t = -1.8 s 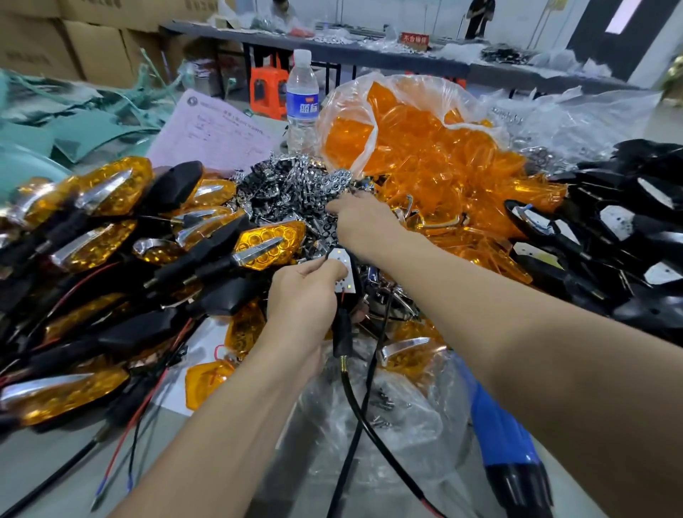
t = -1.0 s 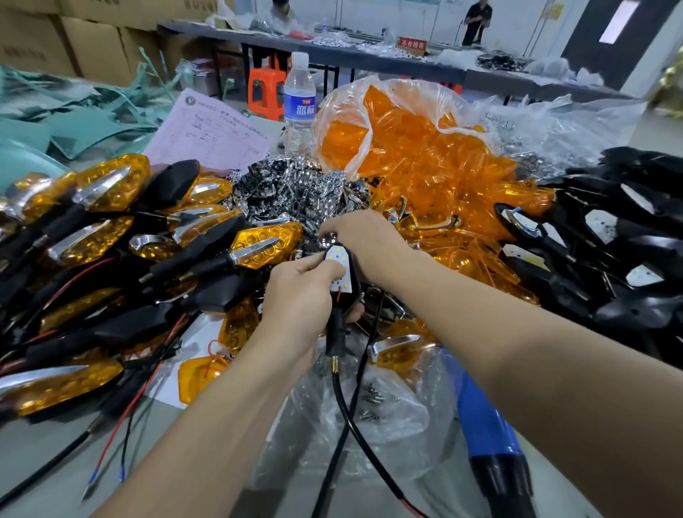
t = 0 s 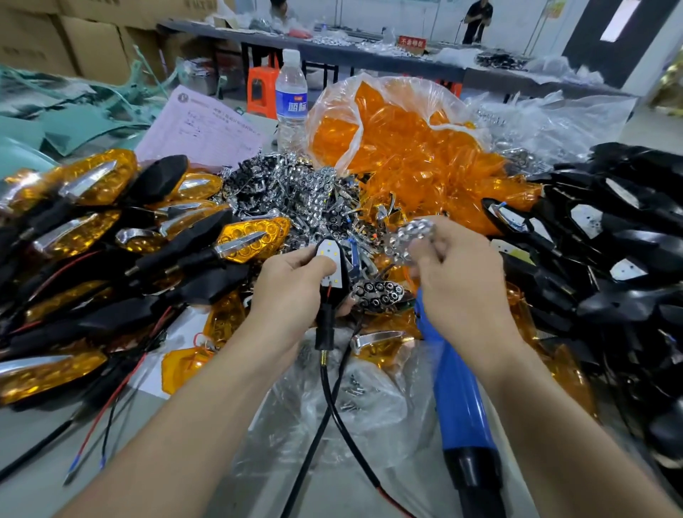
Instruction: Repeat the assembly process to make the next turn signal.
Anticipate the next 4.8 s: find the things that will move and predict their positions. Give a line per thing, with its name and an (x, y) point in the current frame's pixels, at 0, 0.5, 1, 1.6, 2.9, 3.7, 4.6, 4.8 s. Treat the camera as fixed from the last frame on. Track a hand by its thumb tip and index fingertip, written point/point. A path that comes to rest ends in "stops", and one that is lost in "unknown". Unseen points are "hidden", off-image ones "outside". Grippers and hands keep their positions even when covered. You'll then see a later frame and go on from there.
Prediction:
black turn signal housing with cable: (330, 274) (370, 301) (374, 318) (387, 319) (344, 265) (321, 253) (340, 252) (342, 253)
chrome reflector insert: (409, 239) (393, 308) (384, 313) (391, 308) (340, 253) (315, 240) (337, 241) (340, 242)
left hand: (327, 264)/(342, 259) (381, 285)/(400, 282) (385, 291)/(405, 289) (390, 310)/(417, 296) (333, 251)/(352, 241) (312, 240)/(321, 241) (337, 242)/(328, 182) (352, 265)/(345, 190)
right hand: (417, 238)/(406, 251) (402, 301)/(397, 299) (389, 310)/(391, 287) (406, 295)/(413, 263) (356, 339)/(384, 269) (401, 394)/(369, 394) (369, 365)/(362, 379) (370, 362)/(366, 386)

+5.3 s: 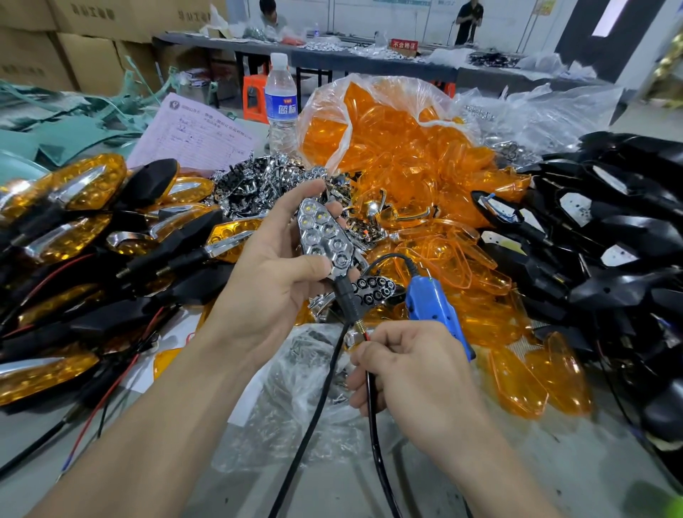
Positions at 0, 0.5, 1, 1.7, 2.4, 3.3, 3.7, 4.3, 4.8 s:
black turn signal housing with cable: (329, 249) (326, 248) (327, 251) (343, 272) (377, 306) (365, 321) (369, 329) (326, 314) (329, 323)
chrome reflector insert: (324, 237) (320, 236) (323, 240) (340, 261) (374, 293) (362, 310) (366, 318) (327, 300) (330, 312)
amber lens with chrome trim: (381, 315) (381, 315) (381, 315) (381, 315) (381, 315) (381, 315) (381, 315) (381, 315) (365, 336)
left hand: (332, 270)/(332, 192) (335, 272)/(326, 198) (335, 273)/(329, 199) (340, 271)/(353, 207) (384, 291)/(400, 260) (368, 259)/(385, 283) (373, 266)/(391, 273) (326, 253)/(347, 281) (337, 263)/(352, 287)
right hand: (367, 353)/(363, 375) (368, 343)/(366, 359) (369, 346)/(372, 366) (347, 358)/(345, 358) (387, 304)/(378, 296) (370, 318)/(365, 303) (365, 309)/(370, 282) (407, 312)/(392, 299) (374, 347)/(361, 312)

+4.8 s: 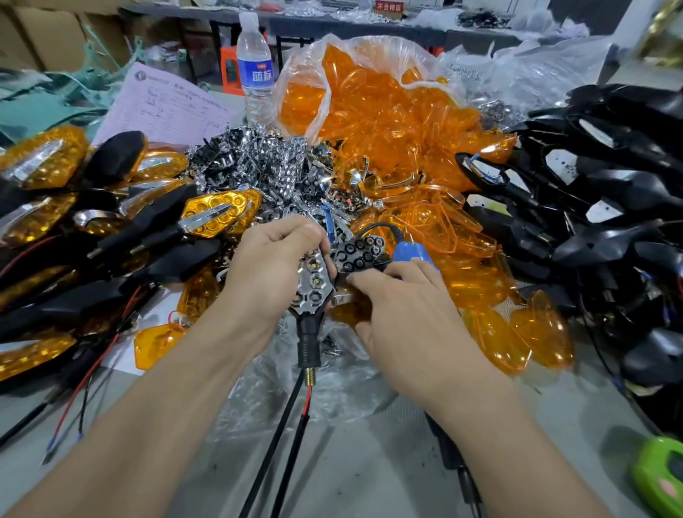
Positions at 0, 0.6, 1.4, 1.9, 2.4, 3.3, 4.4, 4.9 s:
black turn signal housing with cable: (311, 292) (321, 296) (332, 298) (333, 284) (344, 283) (366, 278) (368, 283) (353, 302)
amber lens with chrome trim: (350, 304) (335, 273) (336, 272) (336, 267) (350, 270) (371, 259) (367, 259) (351, 275)
left hand: (316, 230)/(333, 254) (327, 240)/(340, 259) (337, 236)/(356, 242) unknown
right hand: (360, 315)/(346, 281) (355, 289)/(319, 235) (320, 310)/(335, 239) (333, 305)/(322, 230) (352, 298)/(339, 235) (339, 292)/(366, 264) (346, 269)/(339, 261) (334, 289)/(321, 277)

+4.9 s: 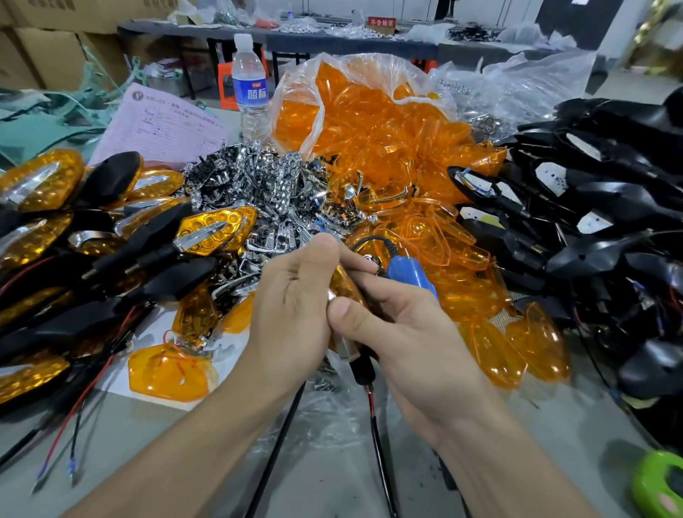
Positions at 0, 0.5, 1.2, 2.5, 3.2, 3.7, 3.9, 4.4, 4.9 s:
black turn signal housing with cable: (348, 320) (340, 313) (339, 304) (379, 287) (365, 350) (387, 299) (393, 298) (358, 298) (366, 296)
amber lens with chrome trim: (340, 303) (328, 294) (325, 290) (360, 283) (353, 342) (396, 286) (404, 285) (384, 301) (385, 300)
right hand: (329, 308)/(315, 296) (316, 318)/(311, 314) (316, 321)/(313, 313) (343, 295)/(346, 275) (334, 285)/(319, 317) (414, 241)/(366, 247) (416, 242)/(385, 251) (390, 269)/(353, 252) (392, 274)/(356, 261)

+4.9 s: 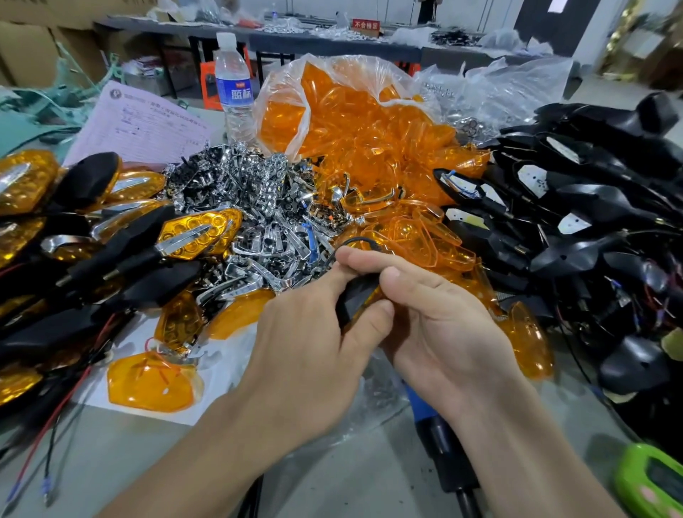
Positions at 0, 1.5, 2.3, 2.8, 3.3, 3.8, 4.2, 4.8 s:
black turn signal housing with cable: (355, 299) (331, 292) (343, 287) (336, 287) (333, 287) (331, 275) (333, 288) (301, 280)
chrome reflector insert: hidden hidden hidden hidden hidden (372, 269) (373, 273) (370, 282)
amber lens with chrome trim: (375, 302) (356, 280) (366, 280) (362, 284) (360, 280) (384, 273) (382, 276) (373, 288)
left hand: (388, 295)/(382, 289) (348, 252)/(360, 264) (357, 266)/(373, 259) (354, 267)/(365, 254) (351, 255)/(353, 249) (316, 247)/(348, 252) (319, 248)/(350, 238) (287, 231)/(315, 229)
right hand: (381, 277)/(345, 264) (327, 315)/(350, 232) (338, 317)/(362, 252) (333, 325)/(342, 265) (323, 318)/(336, 266) (378, 278)/(377, 235) (379, 283)/(392, 242) (387, 282)/(355, 254)

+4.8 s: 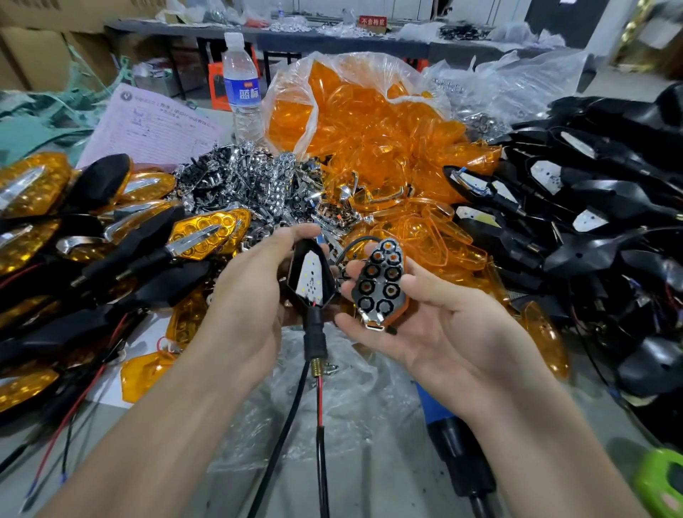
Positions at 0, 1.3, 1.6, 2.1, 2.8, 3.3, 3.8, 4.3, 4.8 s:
black turn signal housing with cable: (311, 280) (322, 295) (322, 303) (319, 298) (321, 303) (324, 306) (329, 309) (342, 311) (336, 294)
chrome reflector insert: (380, 282) (353, 270) (345, 272) (334, 275) (342, 290) (340, 288) (334, 295) (345, 298) (337, 281)
amber lens with chrome trim: (384, 288) (368, 269) (345, 290) (383, 283) (365, 350) stops
left hand: (296, 231)/(324, 229) (326, 268)/(343, 247) (331, 277)/(349, 252) (321, 266)/(340, 243) (332, 268)/(348, 245) (340, 263)/(352, 244) (340, 264)/(354, 251) (344, 277)/(368, 256) (343, 267)/(366, 243)
right hand: (398, 282)/(365, 253) (336, 293)/(383, 284) (309, 310)/(359, 305) (367, 269)/(390, 244) (344, 294)/(355, 269) (354, 292)/(358, 281) (346, 299)/(350, 290) (360, 301)/(368, 304) (355, 285)/(358, 289)

